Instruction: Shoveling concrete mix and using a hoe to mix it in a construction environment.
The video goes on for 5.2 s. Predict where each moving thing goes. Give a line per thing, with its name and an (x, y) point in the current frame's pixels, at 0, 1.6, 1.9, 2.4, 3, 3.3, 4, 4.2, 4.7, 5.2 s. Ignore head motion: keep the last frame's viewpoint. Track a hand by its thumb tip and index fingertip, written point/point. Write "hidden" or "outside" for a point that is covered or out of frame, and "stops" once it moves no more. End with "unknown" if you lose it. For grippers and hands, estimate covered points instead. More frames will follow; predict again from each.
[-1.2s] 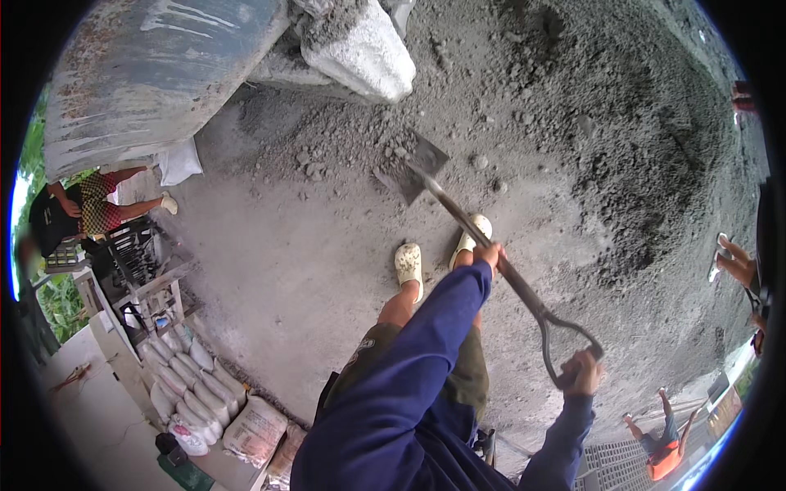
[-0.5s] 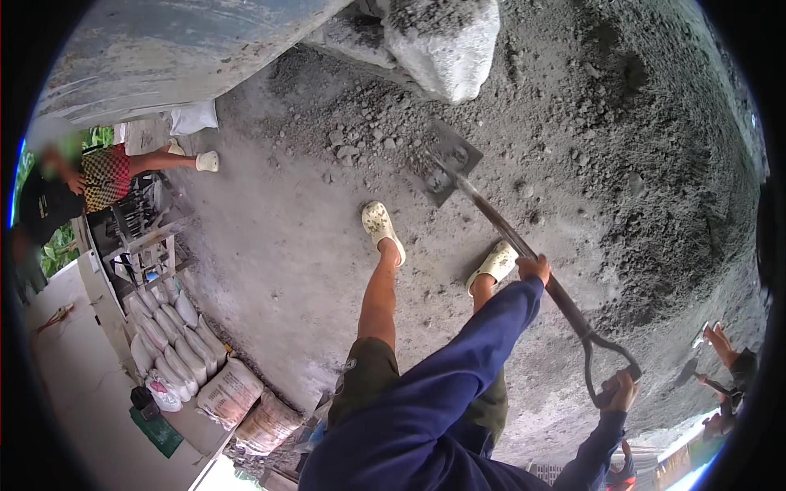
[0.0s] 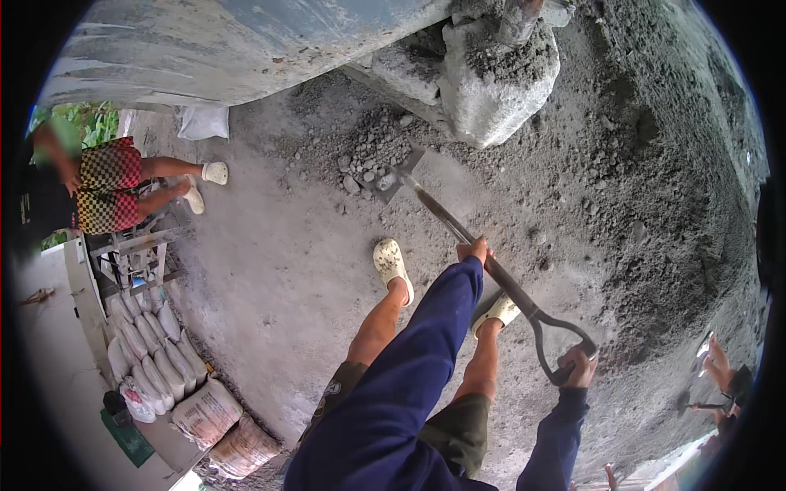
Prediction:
metal shovel with D-handle: (479, 252) (215, 365) (468, 338) (406, 228) (130, 253) (49, 212) (262, 365) (418, 398) (482, 429) (549, 444)
left hand: (476, 237)/(476, 244) (254, 308)/(257, 315) (497, 345)/(496, 349) (417, 213)/(415, 218) (142, 228)/(143, 232) (63, 198)/(60, 195) (183, 271)/(188, 282) (383, 330)/(382, 336) (482, 403)/(478, 406) (564, 420)/(551, 422)
right hand: (577, 349)/(578, 349) (533, 449)/(531, 451) (581, 452)/(586, 447) (506, 315)/(512, 312) (239, 296)/(248, 296) (247, 309)/(254, 326) (510, 405)/(514, 395) (524, 466)/(527, 458) outside outside

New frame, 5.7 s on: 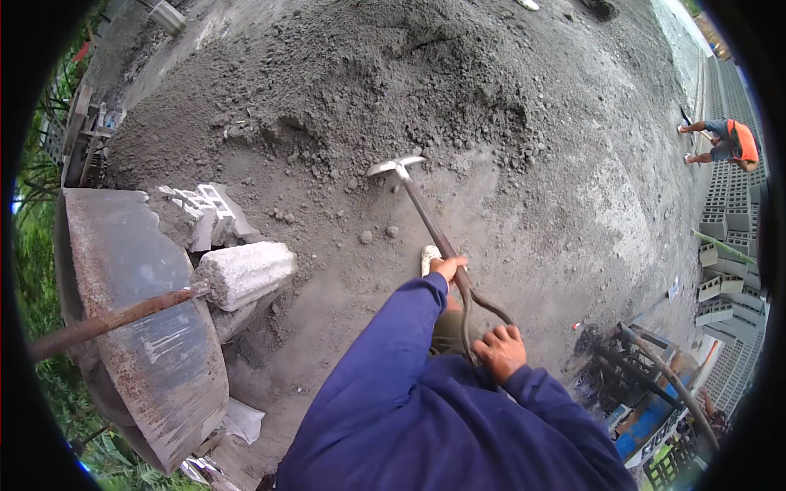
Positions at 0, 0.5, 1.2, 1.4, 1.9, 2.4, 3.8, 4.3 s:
metal shovel with D-handle: (450, 255) (457, 259) (439, 319) (404, 287) (466, 314) (468, 311) (388, 361) (356, 346)
left hand: (462, 261)/(459, 262) (468, 251)/(462, 256) (455, 323)/(452, 328) (413, 278)/(412, 283) (474, 303)/(475, 309) (467, 295)/(468, 301) (373, 344)/(375, 348) (365, 331)/(370, 335)
right hand: (484, 353)/(482, 352) (475, 385)/(476, 383) (475, 446)/(473, 445) (463, 397)/(463, 397) (529, 415)/(528, 408) (553, 363)/(555, 364) (469, 358)/(472, 348) (423, 364)/(431, 360)

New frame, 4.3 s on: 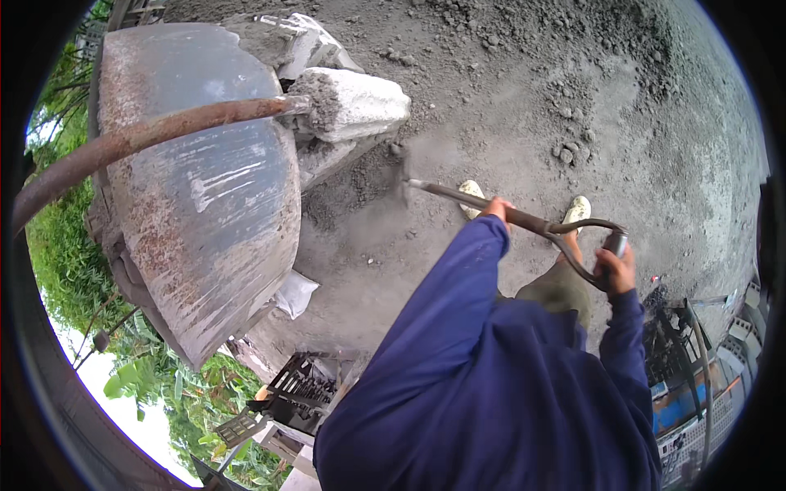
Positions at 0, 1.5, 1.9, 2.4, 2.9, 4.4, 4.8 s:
metal shovel with D-handle: (501, 211) (496, 81) (605, 179) (518, 47) (579, 177) (613, 256) (653, 277)
left hand: (500, 199)/(505, 204) (493, 82)/(495, 90) (606, 183)/(604, 195) (509, 55)/(508, 69) (593, 198)/(582, 204) (597, 246)/(598, 252) (640, 258)/(638, 260)
right hand: (602, 253)/(608, 252) (577, 148)/(586, 149) (686, 292)/(691, 291) (575, 97)/(581, 99) (634, 276)/(638, 276) (644, 342)/(647, 338) (669, 361)/(673, 355)

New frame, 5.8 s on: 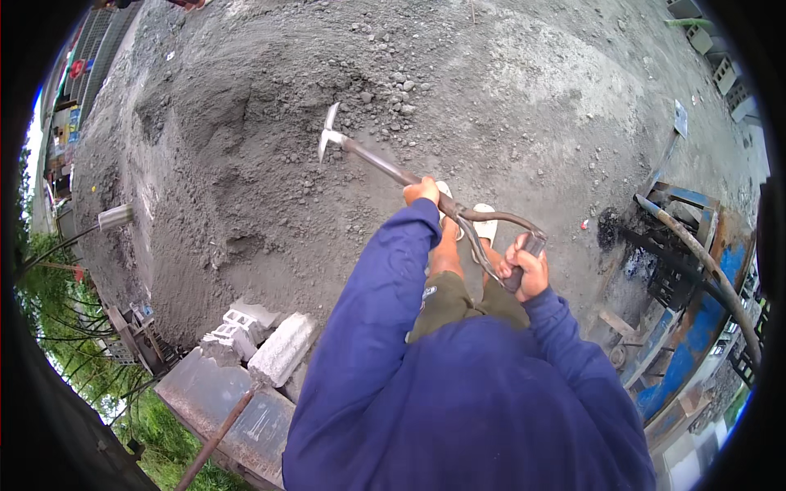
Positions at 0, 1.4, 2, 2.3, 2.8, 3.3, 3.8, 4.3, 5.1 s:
metal shovel with D-handle: (420, 188) (442, 235) (455, 226) (453, 232) (456, 240) (455, 169) (484, 216) (459, 159) (448, 155)
left hand: (436, 178)/(434, 188) (447, 236)/(448, 247) (459, 228)/(456, 237) (460, 230)/(457, 240) (464, 241)/(460, 253) (466, 171)/(444, 178) (483, 241)/(479, 239) (477, 173)/(458, 174) (462, 166)/(443, 171)
right hand: (518, 260)/(525, 252) (520, 303)/(527, 291) (529, 291)/(535, 283) (532, 311)/(539, 302) (524, 322)/(529, 319) (528, 272)/(534, 273) (527, 323)/(527, 328) (518, 269)/(524, 272) (521, 254)/(527, 255)

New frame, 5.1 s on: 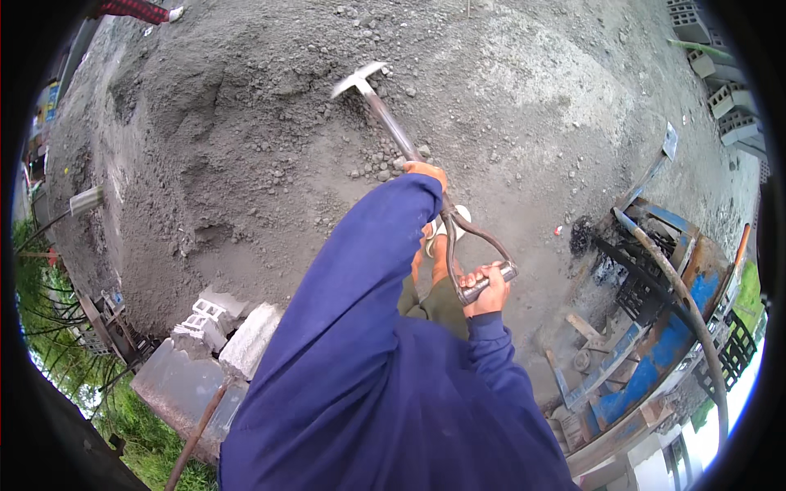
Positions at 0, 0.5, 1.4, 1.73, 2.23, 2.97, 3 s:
metal shovel with D-handle: (418, 164) (444, 227) (427, 211) (449, 250) (478, 240) (509, 215) (515, 203)
left hand: (432, 174)/(412, 177) (469, 251)/(446, 249) (451, 230)/(431, 225) (472, 268)/(445, 267) (496, 245)/(468, 244) (498, 167)/(502, 175) (496, 161)/(501, 169)
right hand: (491, 274)/(497, 275) (505, 356)/(510, 355) (498, 330)/(503, 328) (525, 365)/(531, 363) (545, 336)/(550, 335) (606, 322)/(604, 296) (616, 307)/(613, 285)

